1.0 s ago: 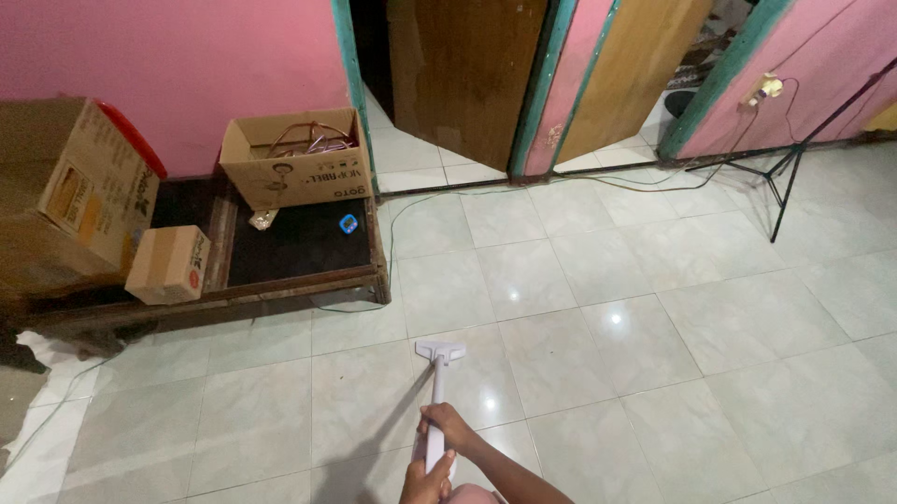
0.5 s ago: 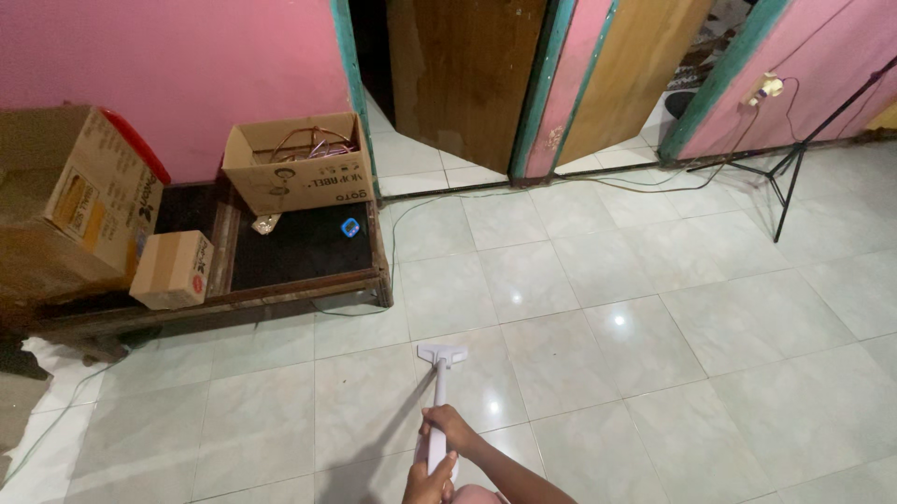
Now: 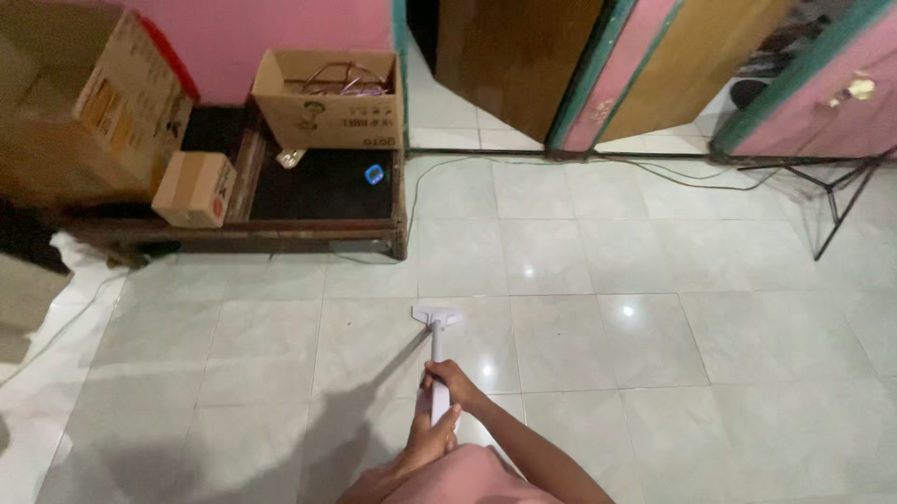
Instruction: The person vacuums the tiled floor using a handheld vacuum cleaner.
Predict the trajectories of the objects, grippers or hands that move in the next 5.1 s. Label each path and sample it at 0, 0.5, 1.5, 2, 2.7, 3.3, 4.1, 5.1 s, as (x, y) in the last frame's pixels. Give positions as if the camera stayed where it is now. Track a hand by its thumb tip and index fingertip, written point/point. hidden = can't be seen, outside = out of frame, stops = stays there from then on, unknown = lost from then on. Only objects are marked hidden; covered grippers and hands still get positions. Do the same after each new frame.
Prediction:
white stick vacuum cleaner: (437, 363) (401, 366) (327, 321) (323, 321) (326, 317) (344, 321) (371, 316) (468, 247)
left hand: (456, 409)/(449, 406) (440, 403)/(432, 397) (352, 355)/(357, 363) (347, 356)/(353, 368) (353, 353)/(357, 361) (375, 354)/(376, 357) (394, 347)/(393, 351) (497, 286)/(493, 287)
right hand: (428, 362)/(427, 387) (402, 366)/(406, 390) (316, 329)/(324, 342) (313, 330)/(320, 345) (323, 325)/(328, 340) (346, 327)/(350, 347) (375, 319)/(377, 340) (471, 259)/(467, 281)

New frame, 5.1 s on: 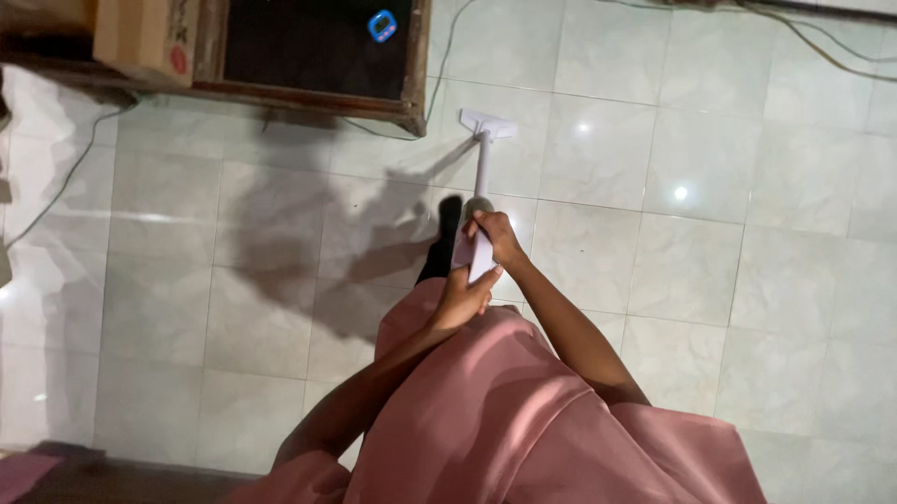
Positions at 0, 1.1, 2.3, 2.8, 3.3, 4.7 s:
white stick vacuum cleaner: (479, 200) (668, 20) outside outside outside outside
left hand: (499, 271)/(496, 264) (653, 80)/(636, 92) outside outside outside outside
right hand: (481, 212)/(472, 236) (647, 43)/(625, 64) (894, 54)/(861, 66) outside outside outside

